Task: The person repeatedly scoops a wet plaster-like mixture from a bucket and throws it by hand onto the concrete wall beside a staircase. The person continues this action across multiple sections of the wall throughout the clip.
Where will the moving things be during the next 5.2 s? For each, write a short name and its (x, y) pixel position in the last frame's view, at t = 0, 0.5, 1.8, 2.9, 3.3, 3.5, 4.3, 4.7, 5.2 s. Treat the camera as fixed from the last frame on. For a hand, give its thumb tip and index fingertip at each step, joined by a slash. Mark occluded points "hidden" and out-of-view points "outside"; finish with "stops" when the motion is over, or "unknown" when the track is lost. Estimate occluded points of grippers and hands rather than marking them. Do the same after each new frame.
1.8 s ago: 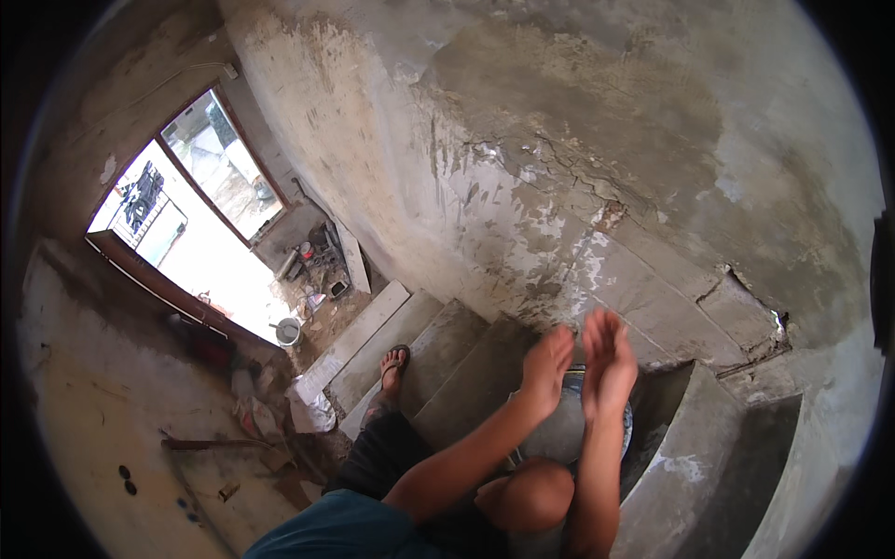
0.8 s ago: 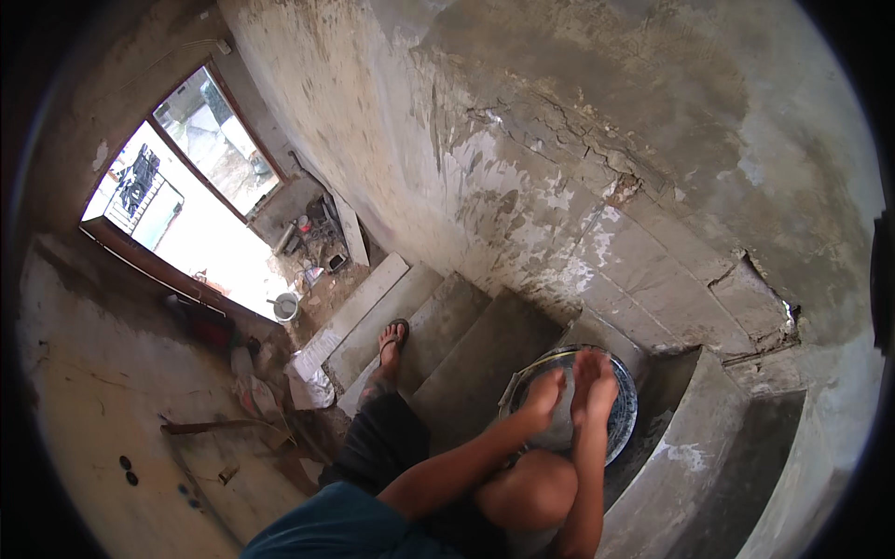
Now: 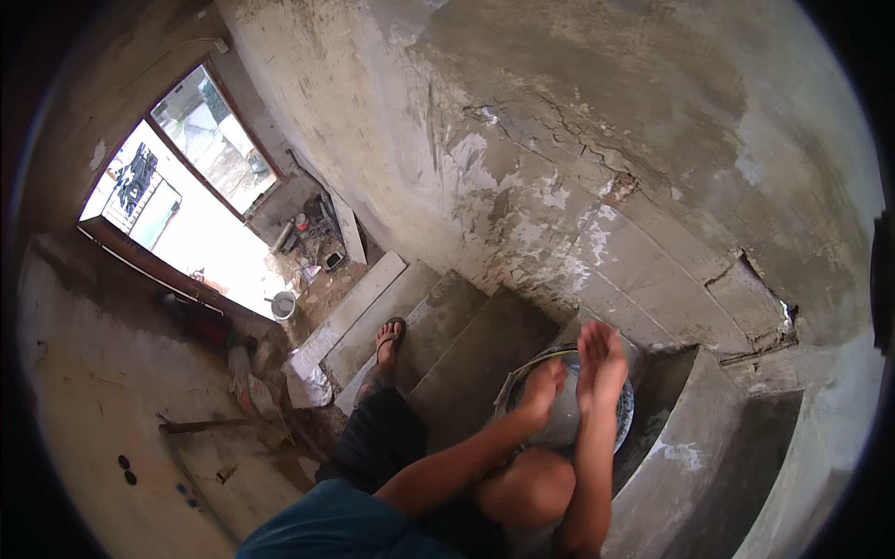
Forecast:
left hand: (556, 361)/(563, 362) (561, 371)/(575, 366) (547, 401)/(549, 407) (557, 396)/(564, 402) (532, 317)/(548, 313) (549, 386)/(556, 390) (549, 377)/(555, 380) (565, 393)/(576, 395) (560, 390)/(563, 395)
right hand: (618, 335)/(599, 326) (608, 371)/(590, 361) (591, 405)/(577, 402) (587, 403)/(571, 398) (612, 294)/(589, 288) (596, 379)/(582, 379) (599, 366)/(582, 365) (595, 393)/(577, 385) (596, 390)/(584, 390)

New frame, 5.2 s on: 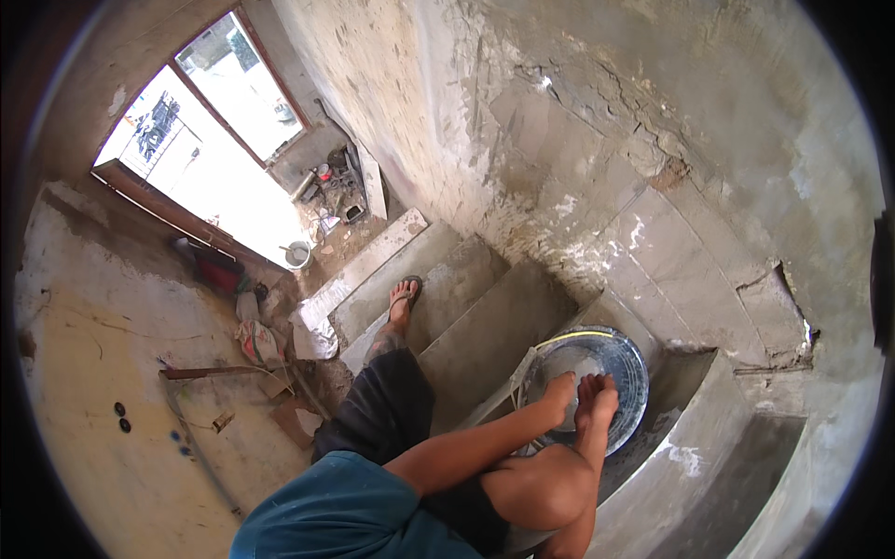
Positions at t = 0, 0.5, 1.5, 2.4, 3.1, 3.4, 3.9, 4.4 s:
left hand: (575, 372)/(577, 377) (586, 329)/(602, 320) (588, 312)/(605, 304) (583, 365)/(583, 366) (592, 336)/(595, 335) (548, 384)/(549, 388) (621, 321)/(626, 319) (603, 372)/(612, 371)
right hand: (611, 377)/(598, 375) (676, 333)/(648, 309) (674, 317)/(650, 298) (626, 382)/(614, 372) (650, 358)/(636, 344) (584, 401)/(572, 399) (679, 344)/(658, 322) (643, 389)/(633, 372)

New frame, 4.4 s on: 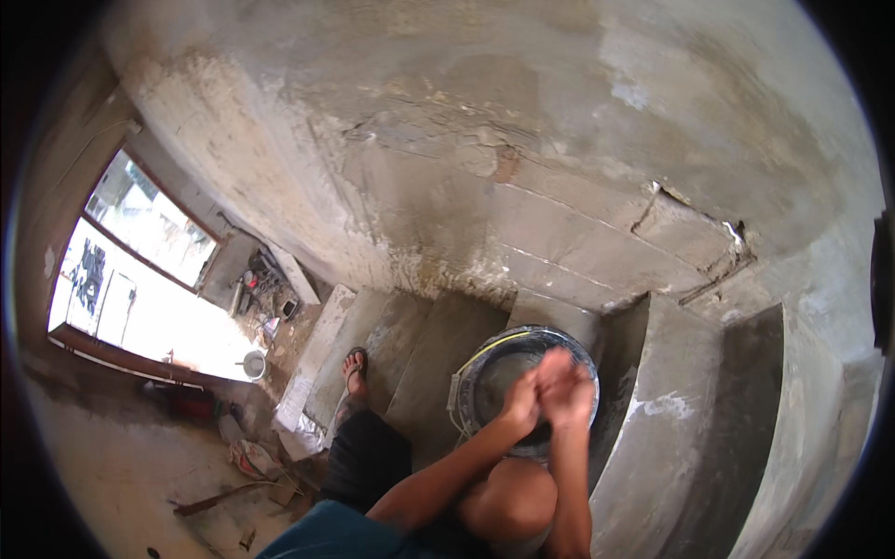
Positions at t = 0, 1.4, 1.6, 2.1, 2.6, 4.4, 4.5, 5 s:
left hand: (537, 368)/(549, 362) (497, 383)/(496, 387) (523, 374)/(528, 373) (528, 380)/(529, 378) (600, 354)/(614, 330) (513, 368)/(522, 369) (514, 373)/(522, 375) (511, 354)/(522, 344)
right hand: (587, 365)/(568, 354) (536, 393)/(522, 392) (552, 385)/(542, 377) (566, 378)/(551, 371) (664, 361)/(653, 337) (559, 348)/(542, 352) (557, 360)/(543, 363) (592, 327)/(560, 325)

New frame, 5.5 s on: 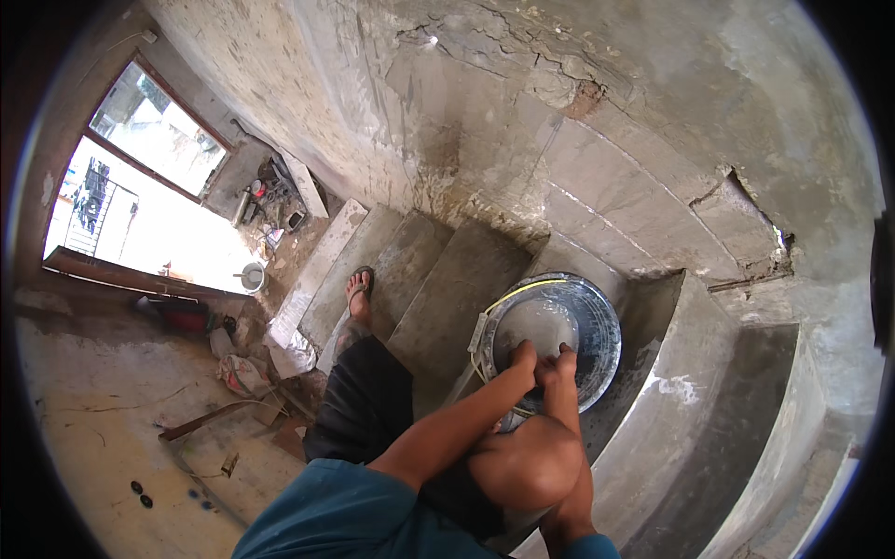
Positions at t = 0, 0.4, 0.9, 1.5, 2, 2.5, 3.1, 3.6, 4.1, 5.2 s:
left hand: (533, 335)/(541, 344) (562, 286)/(565, 286) (548, 311)/(556, 310) (535, 332)/(544, 340) (525, 326)/(526, 333) (551, 296)/(560, 293) (547, 277)/(562, 268) (523, 319)/(525, 322) (519, 336)/(520, 342) (519, 291)/(531, 269)
right hand: (566, 338)/(547, 341) (635, 300)/(608, 291) (594, 323)/(569, 311) (565, 342)/(543, 340) (574, 337)/(554, 337) (618, 305)/(595, 294) (630, 291)/(608, 275) (578, 330)/(562, 324) (565, 347)/(549, 349) (621, 273)/(581, 258)

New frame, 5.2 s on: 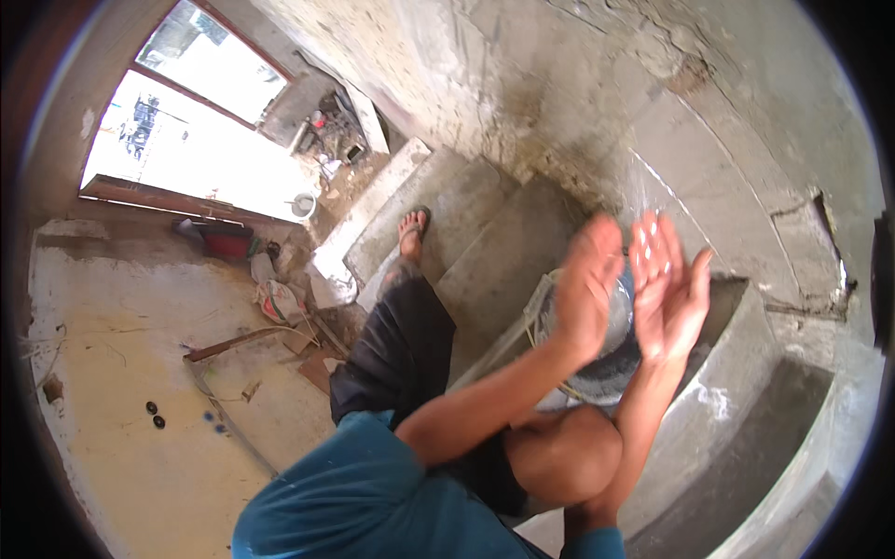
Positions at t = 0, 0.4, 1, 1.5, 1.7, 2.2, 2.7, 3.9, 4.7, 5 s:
left hand: (589, 261)/(604, 240) (588, 309)/(585, 319) (601, 267)/(613, 267) (596, 291)/(609, 289) (603, 241)/(626, 226) (591, 306)/(596, 310) (584, 298)/(586, 301) (571, 274)/(572, 262) (553, 285)/(546, 284) (552, 287)/(547, 286)
right hand: (695, 268)/(658, 241) (630, 313)/(614, 311) (682, 253)/(652, 239) (650, 299)/(622, 285) (726, 254)/(678, 212) (630, 318)/(610, 312) (635, 309)/(616, 307) (717, 290)/(690, 258) (569, 312)/(572, 306) (566, 323)/(575, 319)

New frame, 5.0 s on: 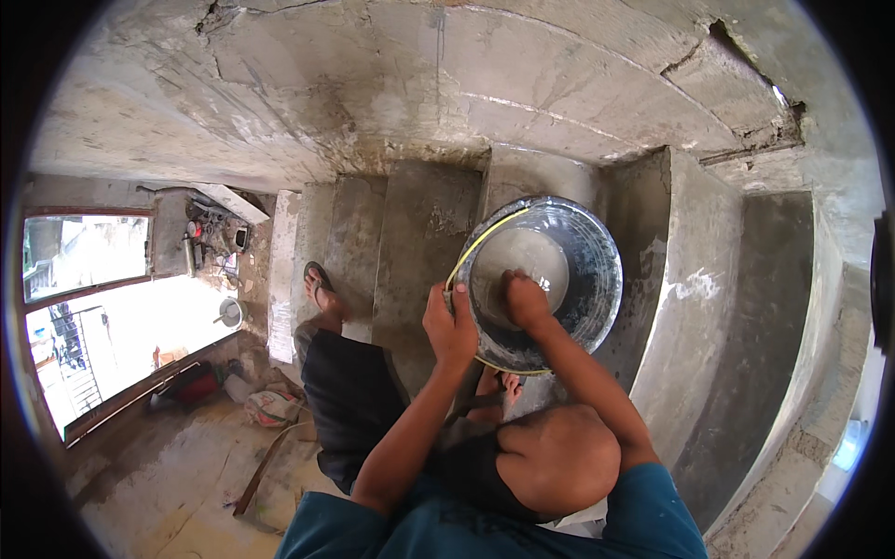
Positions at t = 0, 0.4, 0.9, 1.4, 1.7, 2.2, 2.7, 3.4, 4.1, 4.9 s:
right hand: (504, 292)/(511, 283) (487, 299)/(491, 286) (537, 263)/(538, 249) (509, 303)/(508, 306) (537, 267)/(535, 266) (521, 301)/(521, 302) (517, 290)/(517, 289) (513, 295)/(513, 294) (512, 289)/(510, 286) (503, 297)/(505, 301)

